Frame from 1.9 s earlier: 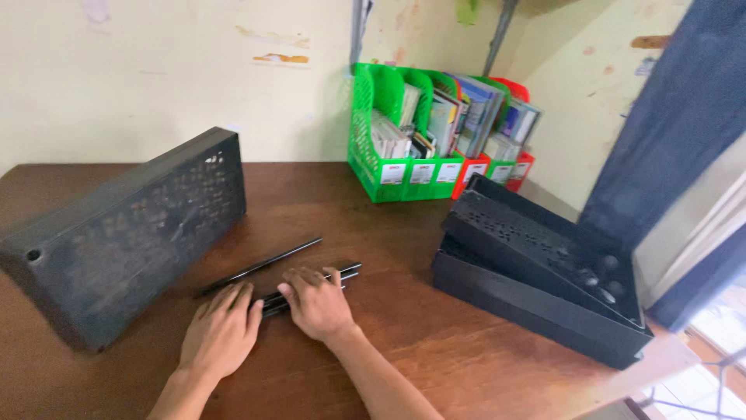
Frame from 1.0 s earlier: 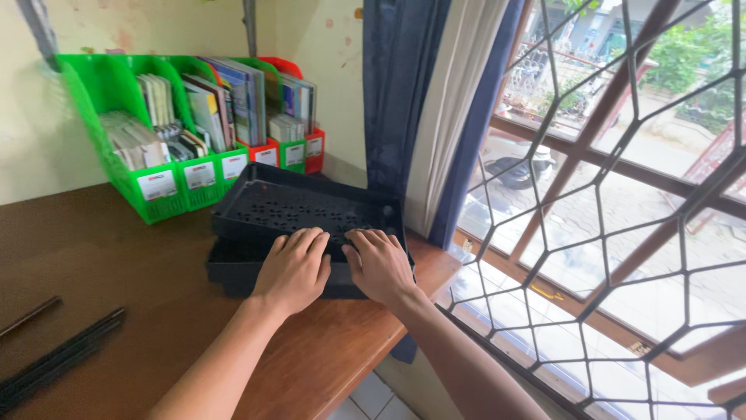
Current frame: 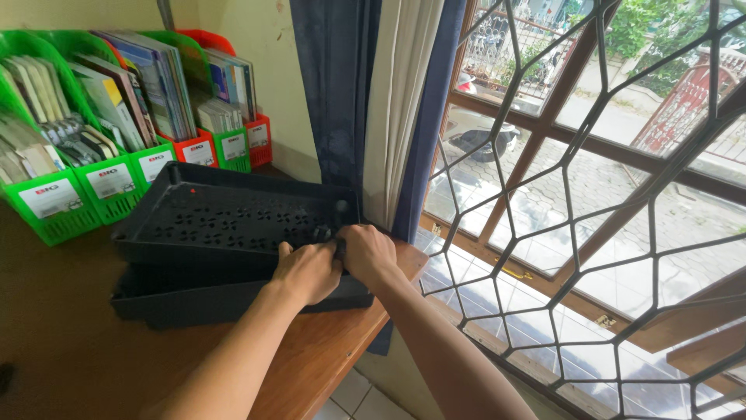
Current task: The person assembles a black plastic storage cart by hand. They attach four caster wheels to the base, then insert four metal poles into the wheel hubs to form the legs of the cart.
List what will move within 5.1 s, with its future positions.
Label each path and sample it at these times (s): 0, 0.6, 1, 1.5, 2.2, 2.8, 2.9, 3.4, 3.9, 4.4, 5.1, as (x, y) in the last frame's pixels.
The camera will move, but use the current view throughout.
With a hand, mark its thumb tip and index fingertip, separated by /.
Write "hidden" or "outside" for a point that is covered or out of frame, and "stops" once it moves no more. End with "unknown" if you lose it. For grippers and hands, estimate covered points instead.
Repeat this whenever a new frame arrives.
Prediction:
black caster wheel: (339, 247) (289, 243) (106, 305) outside hidden hidden hidden hidden hidden hidden hidden
left hand: (332, 263)/(331, 265) (287, 268)/(274, 229) (91, 337)/(71, 292) unknown
right hand: (346, 252)/(338, 239) (284, 239)/(291, 226) (96, 306)/(104, 281) outside unknown

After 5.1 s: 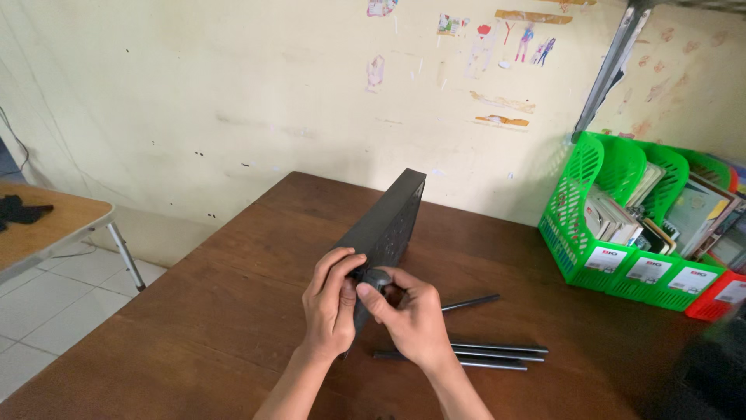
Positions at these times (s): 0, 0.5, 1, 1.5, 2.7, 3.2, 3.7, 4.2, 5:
left hand: (351, 276)/(360, 255) (348, 274)/(361, 255) (349, 273)/(363, 257) (349, 269)/(365, 256) (369, 293)/(365, 265) (367, 290)/(365, 261) (354, 286)/(363, 263) (360, 299)/(356, 264) outside
right hand: (362, 288)/(364, 278) (366, 309)/(369, 264) (366, 279)/(360, 290) (363, 302)/(369, 267) (398, 303)/(390, 298) (401, 285)/(391, 265) (409, 267)/(374, 269) (412, 275)/(405, 269) outside

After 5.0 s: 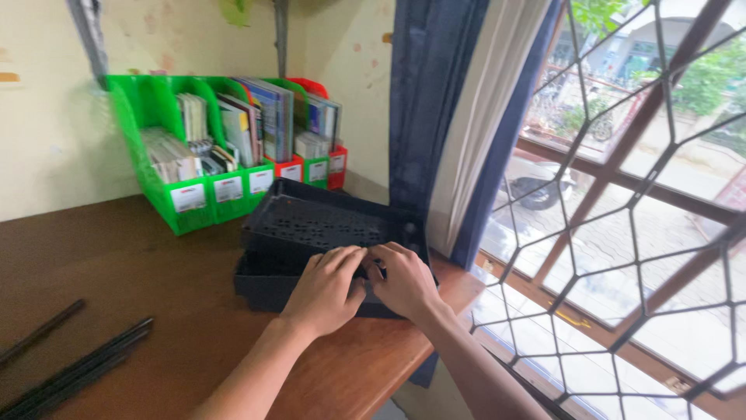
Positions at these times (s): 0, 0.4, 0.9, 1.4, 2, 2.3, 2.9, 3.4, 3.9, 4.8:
black caster wheel: hidden (418, 247) (418, 253) (385, 232) (75, 297) outside outside outside outside outside
left hand: (360, 282)/(363, 249) (411, 266)/(406, 253) (417, 269)/(411, 257) (363, 259)/(356, 235) (42, 347)/(21, 310) outside outside outside outside outside
right hand: (371, 268)/(368, 254) (424, 253)/(423, 238) (422, 260)/(415, 241) (368, 233)/(386, 219) (54, 318)/(53, 276) outside outside outside outside outside

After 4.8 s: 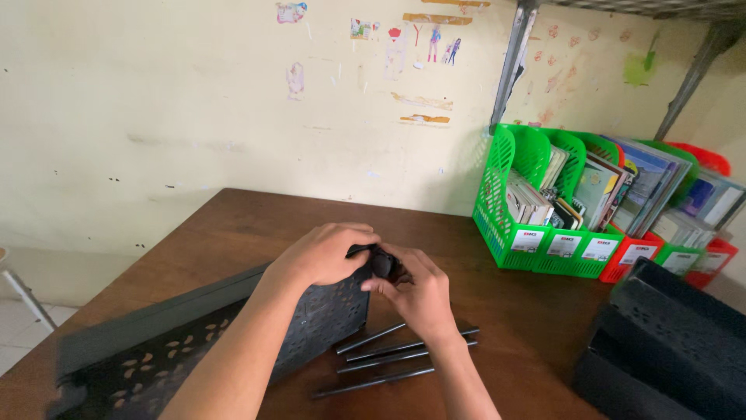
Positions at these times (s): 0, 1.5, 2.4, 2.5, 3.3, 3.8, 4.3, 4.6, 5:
black perforated plastic base tray: (233, 338) (233, 337) (231, 338) (229, 339) (230, 335) (289, 246) (329, 243) stops
black caster wheel: (76, 406) (79, 411) (71, 406) (68, 408) (68, 394) (196, 377) (301, 363) (268, 357) (305, 347)
black caster wheel: (384, 264) (382, 257) (384, 262) (384, 259) (389, 250) (361, 149) (238, 170) (265, 168) (257, 161)
left hand: (362, 255)/(374, 242) (358, 272)/(363, 222) (356, 277)/(365, 225) (357, 278)/(366, 227) (360, 275)/(369, 222) (336, 161)/(336, 119) (254, 181)/(236, 143) (276, 177)/(266, 112) (388, 239)/(417, 211)
right hand: (366, 285)/(386, 248) (370, 265)/(383, 254) (371, 263)/(382, 256) (369, 256)/(372, 267) (376, 261)/(367, 285) (396, 245)/(403, 231) (377, 260)/(398, 232) (376, 265)/(398, 240) (385, 268)/(400, 241)

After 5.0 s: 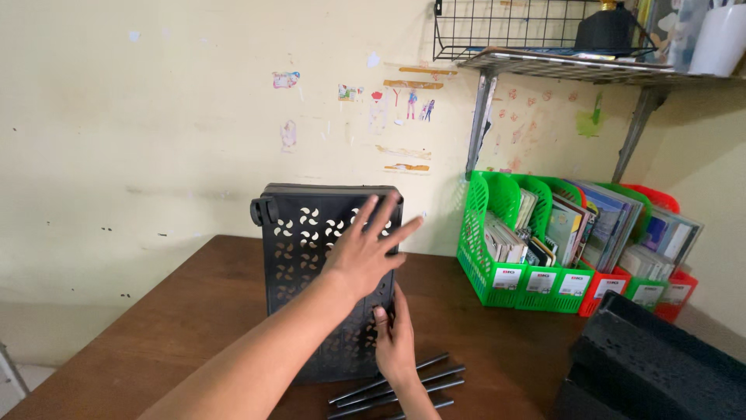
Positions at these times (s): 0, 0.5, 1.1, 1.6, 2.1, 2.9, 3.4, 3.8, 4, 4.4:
black perforated plastic base tray: (330, 283) (279, 266) (300, 307) (301, 316) (294, 316) (311, 325) stops
black caster wheel: (292, 393) (332, 377) (393, 354) (386, 367) hidden hidden outside stops
black caster wheel: (263, 211) (182, 223) hidden hidden hidden outside stops
left hand: (382, 280)/(408, 254) (334, 274)/(349, 254) (294, 287)/(285, 255) (297, 299)/(295, 265) (296, 311)/(292, 262) (350, 399)/(343, 344) outside/(479, 394) outside outside outside
right hand: (379, 308)/(393, 282) (349, 327)/(363, 292) (389, 288)/(413, 252) (387, 298)/(411, 261) (381, 338)/(386, 297) (373, 389)/(371, 347) outside/(511, 393) outside outside outside

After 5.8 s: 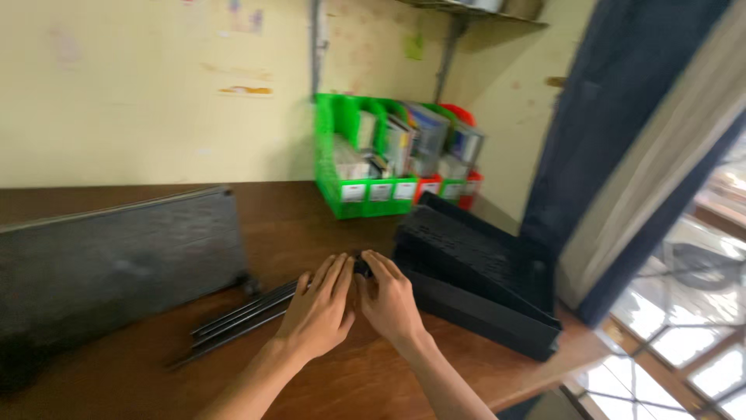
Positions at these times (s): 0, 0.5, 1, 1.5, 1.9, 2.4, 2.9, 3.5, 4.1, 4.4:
black perforated plastic base tray: (117, 274) (117, 274) (117, 274) (224, 254) (221, 266) (216, 271) (220, 267) (215, 273) stops
black caster wheel: (362, 267) (275, 263) (318, 240) (334, 233) stops
bunch of black metal poles: (245, 320) (245, 320) (245, 320) (245, 320) (245, 320) (245, 320) (321, 344) (334, 332) stops
left hand: (350, 307)/(347, 261) (250, 294)/(241, 255) (306, 216)/(300, 189) (311, 229)/(327, 207) (323, 240)/(330, 213) (322, 244)/(324, 212) (323, 258)/(325, 212) stops
right hand: (364, 277)/(366, 252) (275, 272)/(277, 247) (314, 251)/(323, 230) (330, 242)/(338, 222) (328, 243)/(335, 221) (351, 245)/(361, 228) (320, 413)/(307, 375) (319, 365)/(311, 341) (334, 251)/(324, 226) (319, 238)/(329, 220)

